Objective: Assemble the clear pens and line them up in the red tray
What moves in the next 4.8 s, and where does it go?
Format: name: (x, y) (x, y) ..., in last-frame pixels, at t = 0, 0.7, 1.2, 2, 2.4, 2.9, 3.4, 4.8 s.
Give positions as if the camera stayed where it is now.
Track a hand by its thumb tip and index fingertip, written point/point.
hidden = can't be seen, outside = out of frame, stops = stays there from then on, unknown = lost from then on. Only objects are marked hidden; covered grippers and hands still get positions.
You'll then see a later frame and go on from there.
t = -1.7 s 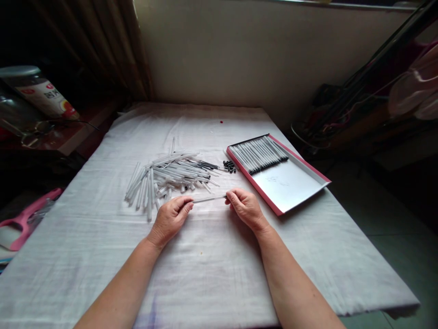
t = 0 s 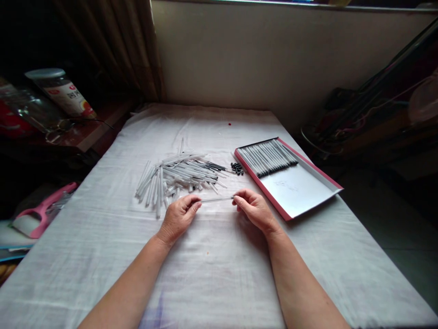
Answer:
clear pen with black tip: (216, 199) (213, 208) (219, 199) (211, 203) (214, 208) (211, 206) (264, 163) hidden
left hand: (199, 203)/(201, 202) (205, 209)/(206, 206) (177, 200)/(172, 198) (198, 205)/(195, 202) (204, 211)/(202, 210) (201, 208)/(201, 206) (196, 201)/(199, 191) (194, 199)/(199, 194)
right hand: (233, 197)/(234, 200) (224, 210)/(221, 206) (229, 202)/(226, 202) (227, 205)/(222, 203) (225, 209)/(220, 208) (222, 208)/(216, 208) (260, 157)/(259, 158) (215, 179)/(213, 176)

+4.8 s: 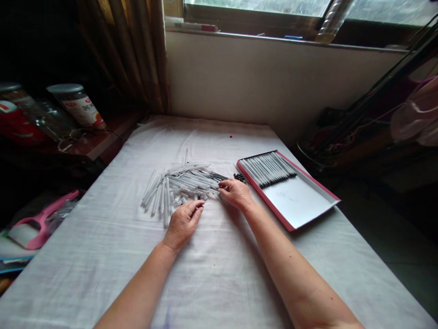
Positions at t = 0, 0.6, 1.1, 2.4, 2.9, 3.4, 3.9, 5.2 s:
clear pen barrel: hidden (230, 191) (217, 203) (210, 201) (210, 201) (212, 202) (208, 199) (214, 207)
thin black ink refill: hidden hidden hidden (247, 191) (244, 193) (223, 197) hidden hidden
small black pen tip: hidden hidden hidden hidden hidden hidden (223, 187) (233, 204)
right hand: (220, 189)/(218, 186) (242, 191)/(240, 188) (236, 198)/(233, 192) (272, 185)/(269, 187) (267, 186)/(265, 187) (235, 197)/(229, 192) (229, 186)/(222, 180) (233, 206)/(230, 201)

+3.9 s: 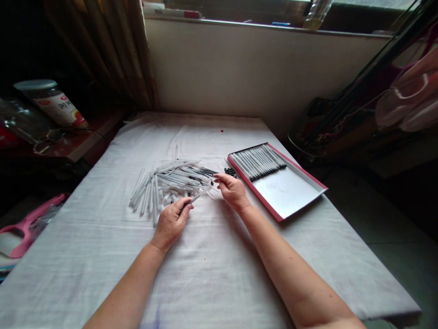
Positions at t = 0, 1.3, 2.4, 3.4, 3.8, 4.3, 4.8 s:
clear pen barrel: (198, 196) (204, 203) (208, 207) stops
small black pen tip: (212, 183) (222, 199) (224, 205) stops
left hand: (190, 206)/(193, 201) (193, 210)/(197, 204) (195, 212)/(201, 206) stops
right hand: (219, 182)/(211, 176) (222, 201)/(219, 196) (223, 201)/(228, 216) (224, 205)/(228, 215) (227, 199)/(226, 213) (225, 201)/(227, 212) (224, 202)/(227, 211)

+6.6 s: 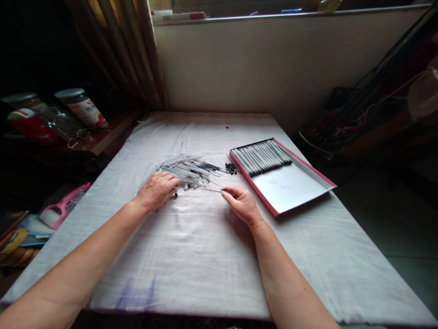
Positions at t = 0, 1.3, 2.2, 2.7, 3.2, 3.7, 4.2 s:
clear pen barrel: (214, 190) (208, 198) (210, 194) (254, 163) hidden hidden hidden
left hand: (176, 189)/(177, 188) (195, 201)/(197, 199) (201, 194)/(202, 185) (199, 193)/(200, 183) (199, 192)/(201, 184) (183, 182)/(193, 188) (186, 183)/(196, 190)
right hand: (223, 193)/(220, 192) (220, 200)/(217, 199) (222, 196)/(217, 198) (252, 158)/(250, 163) (248, 159)/(248, 159) (208, 171)/(208, 170) (210, 174)/(211, 173)

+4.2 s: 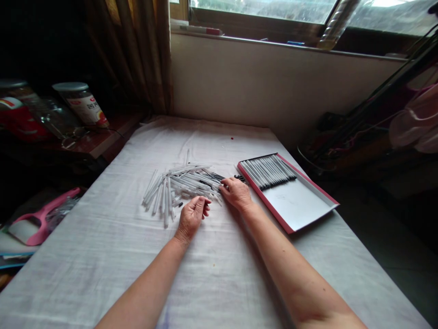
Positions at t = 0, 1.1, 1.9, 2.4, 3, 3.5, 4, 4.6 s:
clear pen barrel: hidden (206, 199) (206, 200) (210, 200) (216, 203) (204, 196) (210, 198) (217, 205)
thin black ink refill: hidden (224, 187) (245, 190) (241, 194) (226, 199) hidden hidden hidden
small black pen tip: hidden hidden hidden hidden hidden hidden (226, 194) (233, 204)
left hand: (205, 196)/(211, 203) (205, 205)/(207, 201) (204, 203)/(206, 199) (205, 206)/(208, 201) (210, 209)/(212, 204) (198, 198)/(199, 196) (204, 203)/(206, 199) (212, 211)/(216, 206)
right hand: (221, 186)/(221, 184) (230, 191)/(230, 191) (269, 186)/(269, 186) (264, 186)/(265, 187) (238, 193)/(235, 193) (226, 191)/(221, 189) (226, 195)/(223, 192) (235, 205)/(231, 201)

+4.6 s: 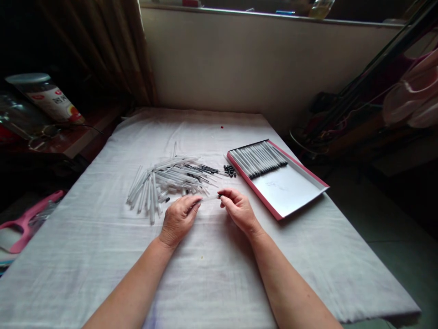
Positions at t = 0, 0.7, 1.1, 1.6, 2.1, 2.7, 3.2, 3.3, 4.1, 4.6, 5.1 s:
small black pen tip: (219, 196) (221, 201) (220, 199) (221, 200) (221, 200) (221, 199) (226, 197) (229, 195) (230, 193) (229, 193) hidden
left hand: (198, 204)/(203, 199) (201, 207)/(206, 202) (199, 206)/(204, 201) (200, 207)/(205, 203) (200, 208)/(205, 203) (200, 208)/(205, 203) (201, 207)/(203, 200) (197, 204)/(200, 205) (196, 204)/(196, 201) (194, 201)/(196, 207) (198, 206)/(199, 203)
right hand: (221, 197)/(217, 193) (221, 196)/(223, 211) (221, 199)/(217, 196) (223, 198)/(219, 201) (223, 199)/(219, 200) (223, 199)/(221, 202) (226, 196)/(225, 195) (229, 194)/(228, 193) (230, 192)/(229, 192) (229, 193)/(228, 192) (215, 209)/(213, 206)

